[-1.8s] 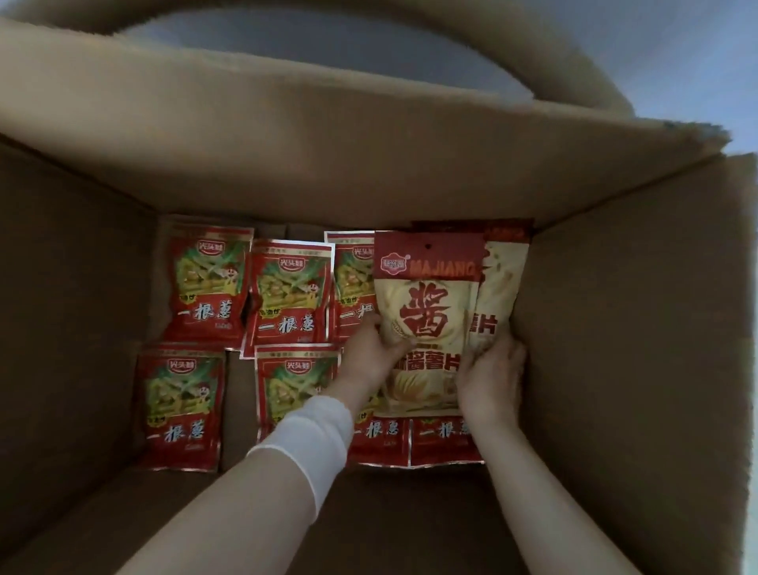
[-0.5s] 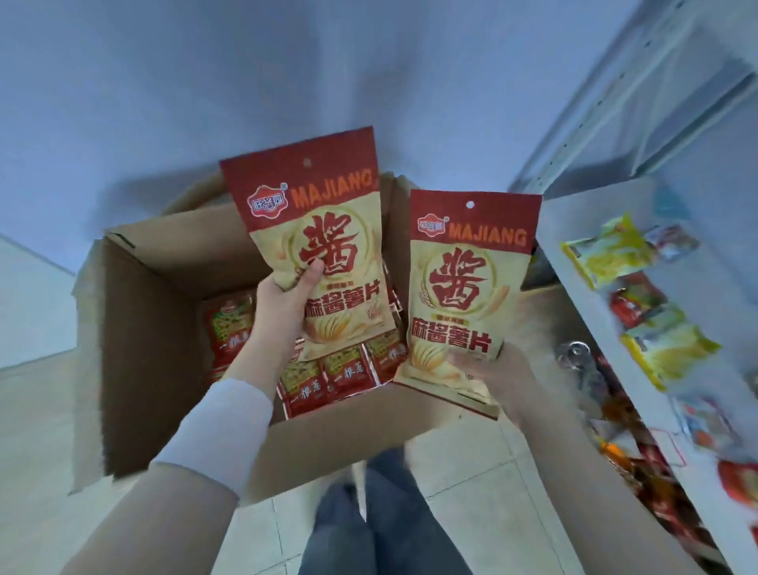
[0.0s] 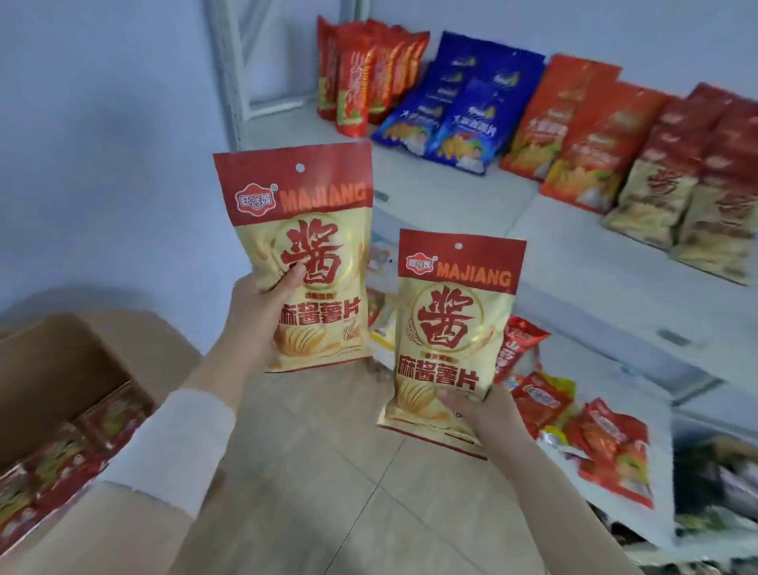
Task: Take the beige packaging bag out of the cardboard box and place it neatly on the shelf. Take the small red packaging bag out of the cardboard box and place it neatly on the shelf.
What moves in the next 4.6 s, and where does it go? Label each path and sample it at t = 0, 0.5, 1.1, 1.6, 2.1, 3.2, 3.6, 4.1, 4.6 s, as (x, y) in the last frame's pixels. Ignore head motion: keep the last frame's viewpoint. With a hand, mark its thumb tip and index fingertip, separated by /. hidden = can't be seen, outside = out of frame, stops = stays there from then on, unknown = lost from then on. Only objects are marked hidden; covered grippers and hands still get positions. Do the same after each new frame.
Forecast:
beige Majiang chip bag: (308, 257) (661, 226) (644, 224) (648, 221) (653, 216) stops
beige Majiang chip bag: (448, 340) outside (724, 246) (720, 244) stops
small red snack packet: (62, 561) (62, 561) (62, 561) (62, 561) (62, 561) (62, 561) (62, 561) (66, 560) (78, 566)
left hand: (306, 266)/(312, 268) (664, 224)/(659, 231) (659, 202)/(632, 198) (658, 199)/(631, 182) (552, 239)/(553, 223) outside outside outside outside
right hand: (431, 396)/(439, 380) (755, 339)/(748, 347) (719, 259)/(743, 264) (717, 259)/outside (612, 259)/(614, 232) (19, 496)/(24, 465) (26, 572)/(56, 539) outside/(83, 513) outside/(104, 530)

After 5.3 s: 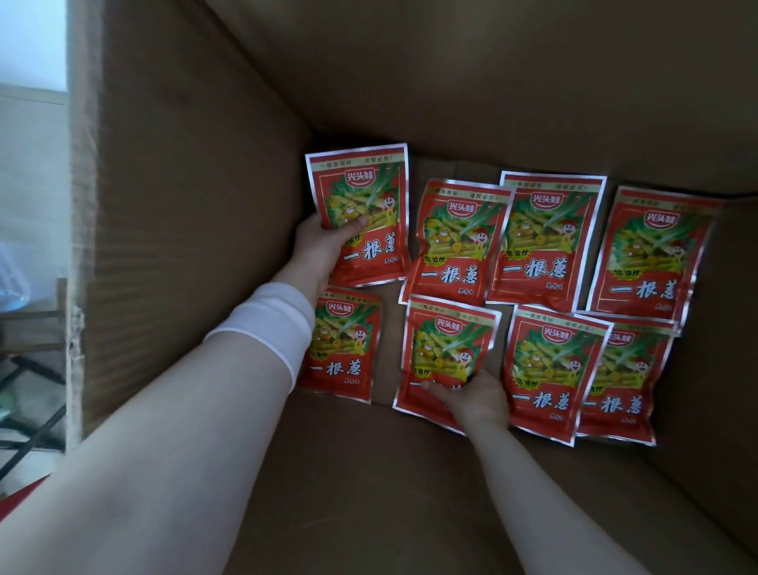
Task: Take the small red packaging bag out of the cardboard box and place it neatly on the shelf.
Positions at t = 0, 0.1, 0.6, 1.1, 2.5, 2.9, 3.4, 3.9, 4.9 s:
small red snack packet: (360, 216) (360, 212) (382, 446) hidden hidden hidden hidden hidden hidden
small red snack packet: (445, 362) (447, 362) (676, 559) hidden hidden hidden hidden hidden hidden
left hand: (370, 218)/(359, 212) (370, 216)/(358, 206) (410, 376)/(367, 326) unknown
right hand: (423, 379)/(455, 373) (426, 383)/(449, 371) (583, 561)/(617, 484) unknown

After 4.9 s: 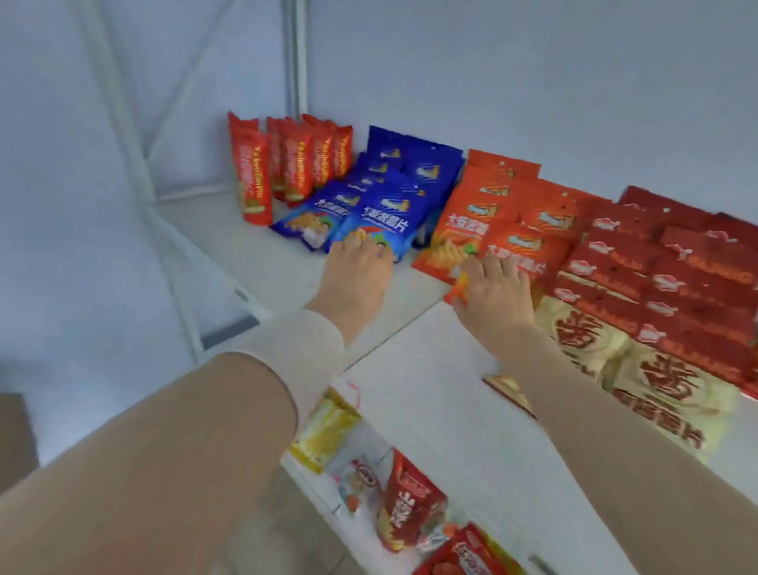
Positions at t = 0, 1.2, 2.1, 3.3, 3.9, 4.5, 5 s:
small red snack packet: outside outside outside (1, 565) outside outside outside
left hand: (374, 271)/(378, 249) outside outside outside (687, 565)/(679, 542) outside outside
right hand: (454, 291)/(468, 259) outside outside outside outside outside outside

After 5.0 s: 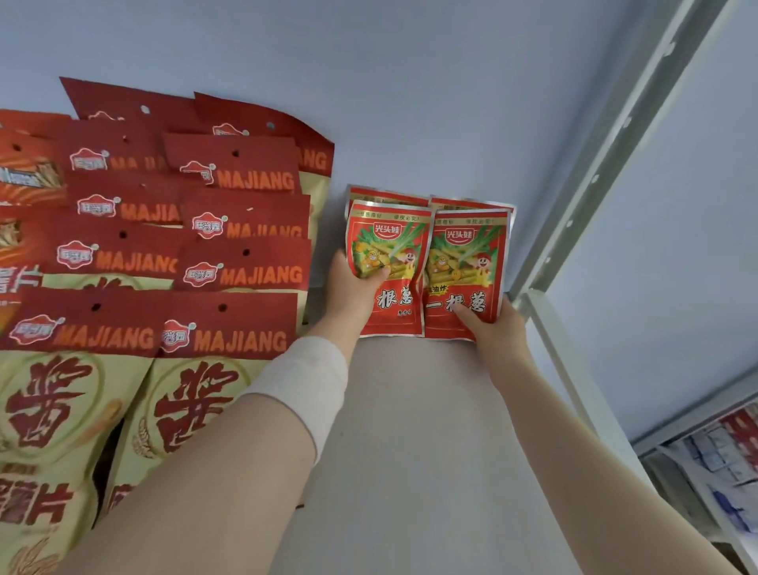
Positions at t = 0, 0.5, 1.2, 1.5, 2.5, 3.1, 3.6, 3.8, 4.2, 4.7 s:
small red snack packet: (388, 269) (388, 267) (394, 232) stops
small red snack packet: (465, 274) (467, 272) (471, 240) stops
left hand: (389, 262)/(367, 255) (386, 262)/(341, 239) outside unknown
right hand: (451, 300)/(470, 292) (453, 299)/(504, 286) (154, 307)/(172, 251) outside unknown

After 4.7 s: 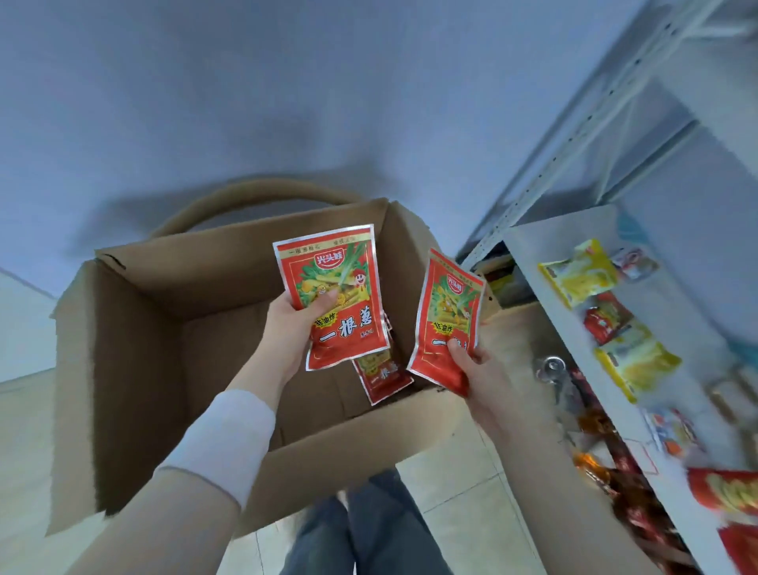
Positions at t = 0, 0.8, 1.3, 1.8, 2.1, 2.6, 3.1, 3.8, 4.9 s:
small red snack packet: (335, 296) outside outside outside outside outside outside stops
small red snack packet: (448, 321) outside outside outside outside outside outside stops
left hand: (333, 289)/(326, 281) outside outside outside outside outside outside outside (342, 337)/(325, 325)
right hand: (440, 337)/(440, 337) outside unknown

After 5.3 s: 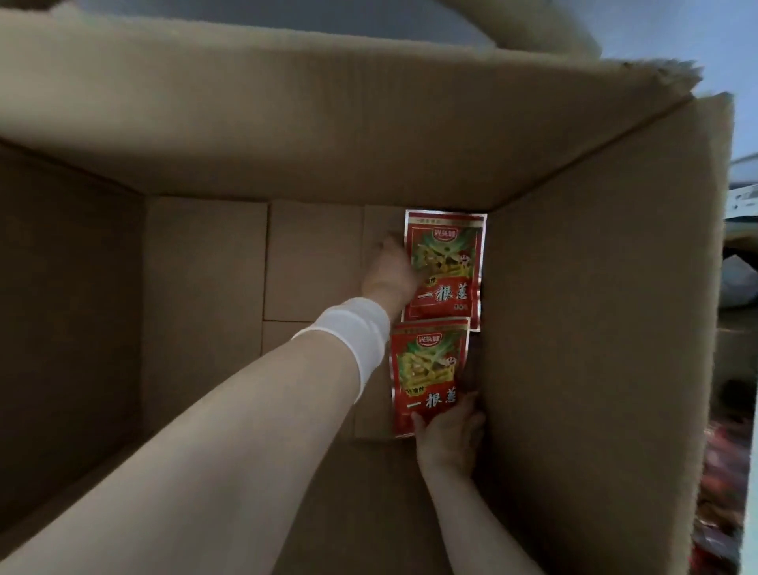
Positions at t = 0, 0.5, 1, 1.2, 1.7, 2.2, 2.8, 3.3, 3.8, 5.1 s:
small red snack packet: (443, 268) (426, 256) (281, 263) (108, 325) hidden hidden hidden hidden hidden hidden
small red snack packet: (429, 375) (423, 374) (398, 382) (404, 423) hidden hidden hidden hidden hidden hidden
left hand: (437, 271)/(404, 247) (414, 264)/(401, 253) (279, 255)/(275, 248) (103, 311)/(122, 279) unknown
right hand: (413, 412)/(479, 391) (415, 409)/(436, 404) (395, 425)/(409, 396) (401, 496)/(418, 442) unknown

